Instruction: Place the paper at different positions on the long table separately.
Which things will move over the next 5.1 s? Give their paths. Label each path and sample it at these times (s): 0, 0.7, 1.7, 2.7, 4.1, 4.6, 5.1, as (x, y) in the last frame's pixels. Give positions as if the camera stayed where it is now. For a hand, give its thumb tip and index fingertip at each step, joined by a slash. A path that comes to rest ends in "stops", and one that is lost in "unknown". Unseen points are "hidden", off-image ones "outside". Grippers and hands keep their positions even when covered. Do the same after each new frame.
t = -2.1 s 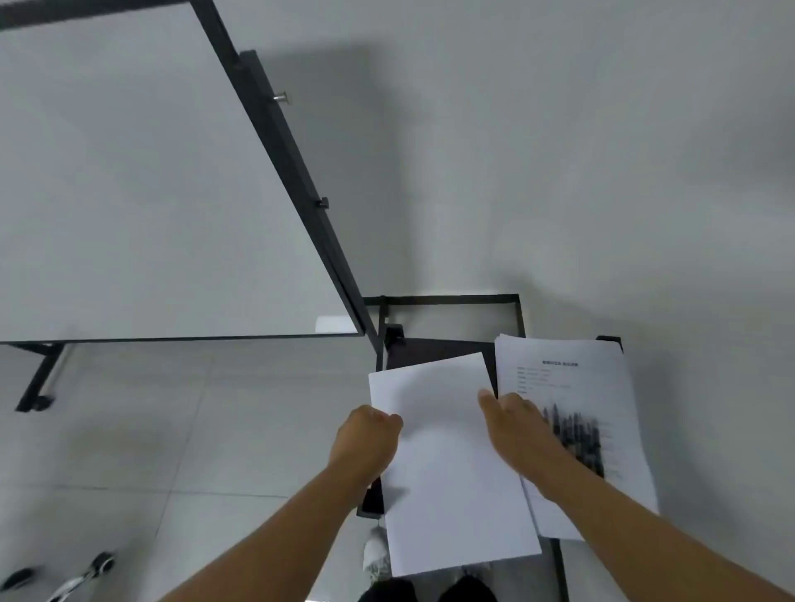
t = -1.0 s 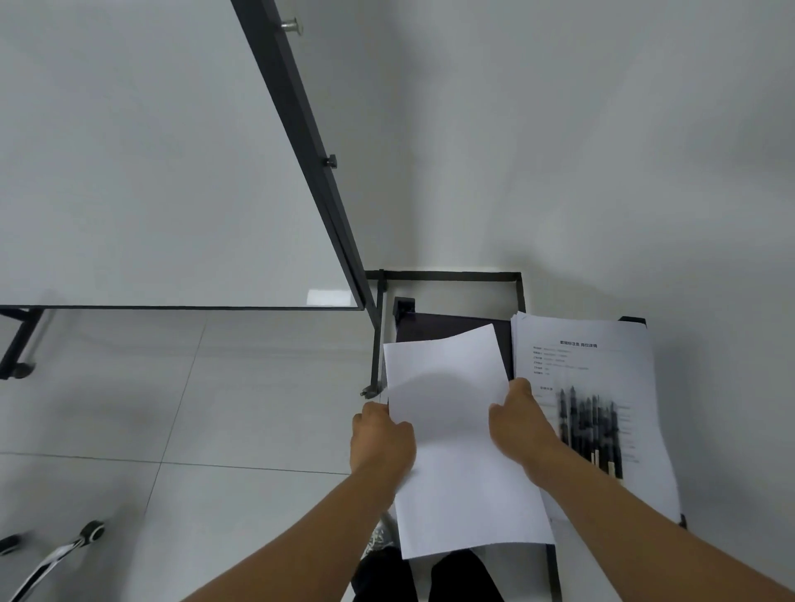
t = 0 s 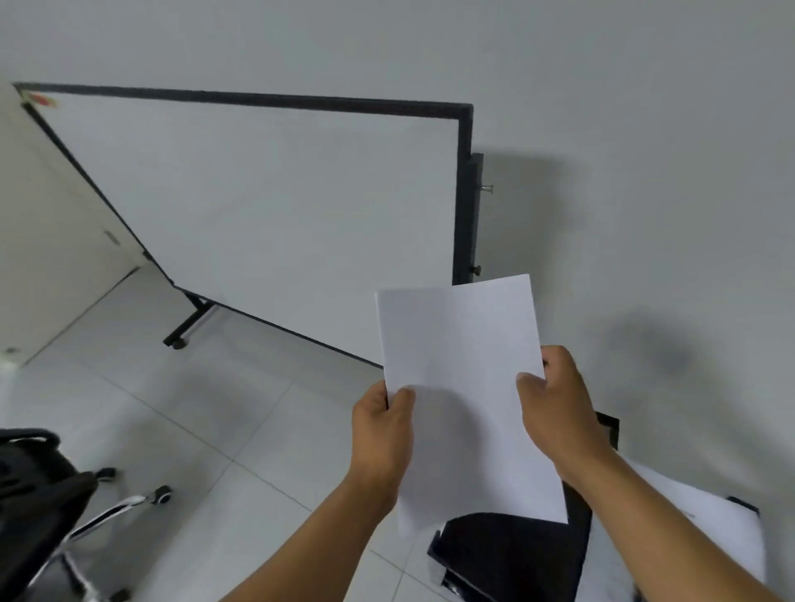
stack of white paper: (470, 400) outside outside outside outside outside outside
left hand: (406, 398)/(410, 417) outside outside outside outside outside outside
right hand: (531, 378)/(524, 365) (70, 235)/(44, 227) outside outside outside outside outside

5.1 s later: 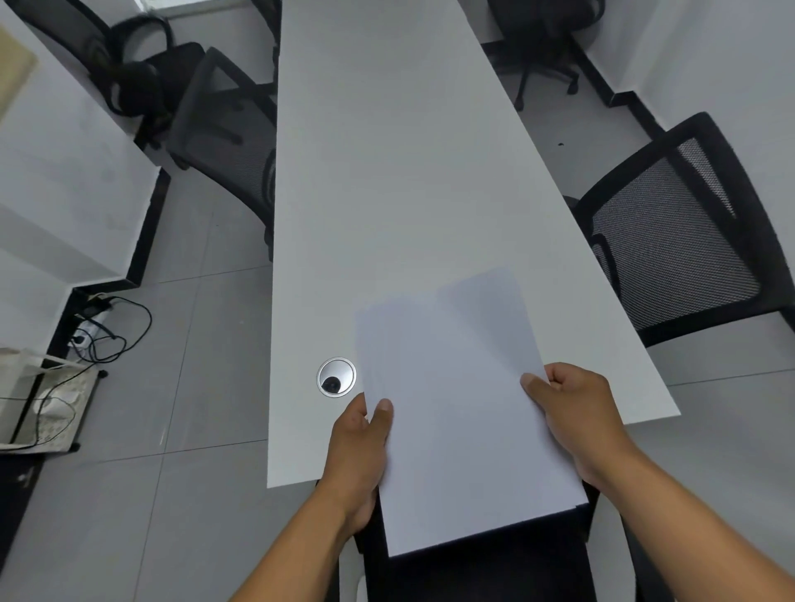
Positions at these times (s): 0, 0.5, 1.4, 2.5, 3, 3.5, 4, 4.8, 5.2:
stack of white paper: (455, 413) (402, 420) (413, 418) (334, 473) outside outside outside (107, 60) (186, 70)
white paper sheet: hidden (520, 391) (534, 382) hidden (485, 353) stops
left hand: (384, 407)/(401, 395) (346, 411)/(361, 403) (339, 403)/(356, 394) (184, 445)/(227, 418) outside outside outside (81, 35)/(101, 37) (173, 36)/(184, 46)
right hand: (524, 375)/(553, 404) (573, 374)/(589, 394) (564, 364)/(588, 363) (430, 415)/(421, 404) outside outside outside (125, 45)/(129, 46) (205, 70)/(210, 72)

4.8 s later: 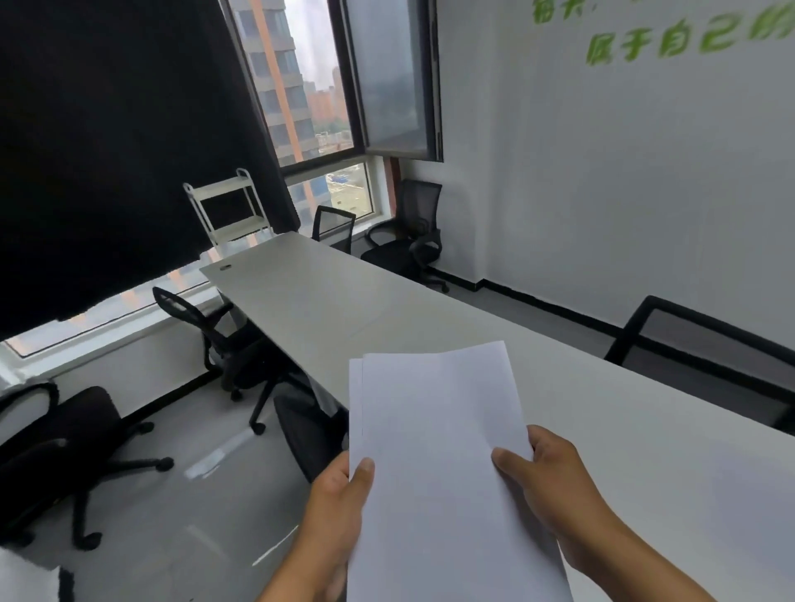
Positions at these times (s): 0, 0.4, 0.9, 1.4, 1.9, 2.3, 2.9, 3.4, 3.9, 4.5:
stack of white paper: (445, 478) (476, 442) (506, 432) (513, 458) (504, 464) (481, 435) (484, 443) (493, 443) (481, 425) (380, 387)
white paper sheet: hidden hidden hidden hidden hidden (569, 524) (572, 535) (581, 536) stops
left hand: (364, 467)/(384, 456) (415, 417)/(432, 420) (457, 403)/(472, 406) (477, 416)/(490, 424) (473, 418)/(484, 425) (457, 398)/(467, 405) (460, 405)/(469, 413) (465, 404)/(475, 410) (446, 392)/(458, 398) (353, 360)/(367, 363)
right hand: (498, 455)/(494, 454) (525, 435)/(521, 434) (553, 435)/(546, 433) (559, 470)/(564, 477) (575, 494)/(577, 504) (601, 524)/(603, 532) (604, 538)/(613, 545) (605, 502)/(603, 502) (534, 432)/(544, 454) (421, 391)/(428, 406)

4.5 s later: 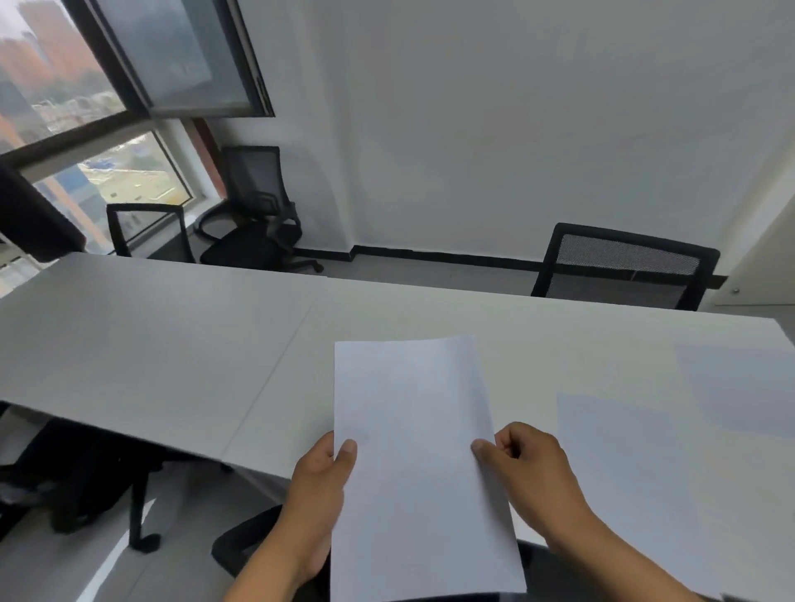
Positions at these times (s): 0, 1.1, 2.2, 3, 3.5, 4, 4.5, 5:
stack of white paper: (419, 468) (377, 443) (363, 419) (340, 413) (342, 420) (352, 425) (344, 404) (276, 418)
left hand: (349, 445)/(370, 437) (311, 412)/(334, 412) (320, 394)/(336, 398) (300, 390)/(313, 392) (300, 395)/(314, 397) (309, 398)/(323, 401) (303, 382)/(318, 385) (219, 395)/(245, 393)
right hand: (481, 446)/(512, 466) (438, 432)/(468, 459) (413, 420)/(428, 446) (474, 445)/(472, 462) (467, 445)/(467, 457) (449, 429)/(457, 439) (395, 380)/(399, 414) (321, 411)/(342, 423)

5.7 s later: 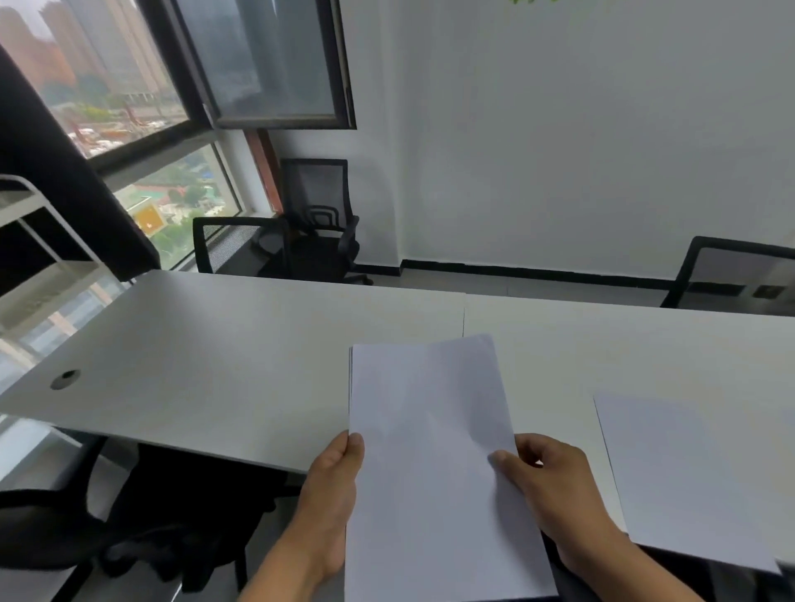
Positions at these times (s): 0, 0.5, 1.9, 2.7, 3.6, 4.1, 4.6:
stack of white paper: (437, 472) (433, 425) (382, 409) (387, 398) (399, 406) (395, 391) (328, 383)
left hand: (357, 444)/(382, 441) (372, 399)/(391, 401) (355, 384)/(368, 385) (353, 374)/(363, 375) (363, 380)/(373, 382) (356, 365)/(369, 367) (278, 365)/(299, 363)
right hand: (497, 457)/(490, 461) (483, 418)/(476, 416) (515, 438)/(513, 437) (527, 446)/(527, 450) (508, 443)/(518, 445) (438, 380)/(447, 403) (364, 375)/(376, 385)

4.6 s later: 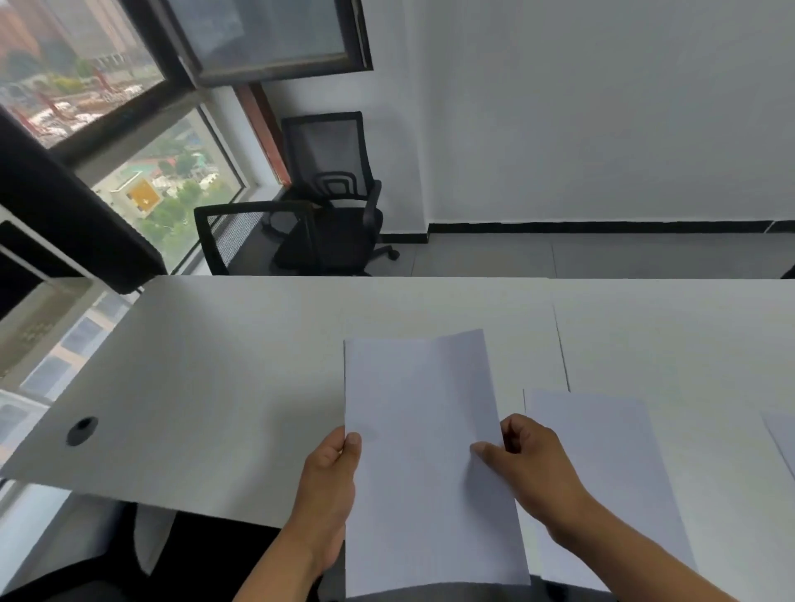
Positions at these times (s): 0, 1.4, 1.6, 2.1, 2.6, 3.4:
stack of white paper: (427, 462) (253, 462) (223, 452) (233, 447) (241, 463) (272, 458)
white paper sheet: hidden (311, 463) (335, 461) (355, 462) (357, 459) (357, 453)
left hand: (353, 440)/(380, 433) (214, 437)/(233, 433) (199, 431)/(216, 427) (182, 429)/(200, 422) (188, 442)/(207, 435) (217, 430)/(237, 425)
right hand: (476, 444)/(495, 457) (346, 452)/(352, 465) (374, 451)/(380, 466) (396, 456)/(395, 464) (389, 452)/(391, 462) (357, 415)/(349, 441)

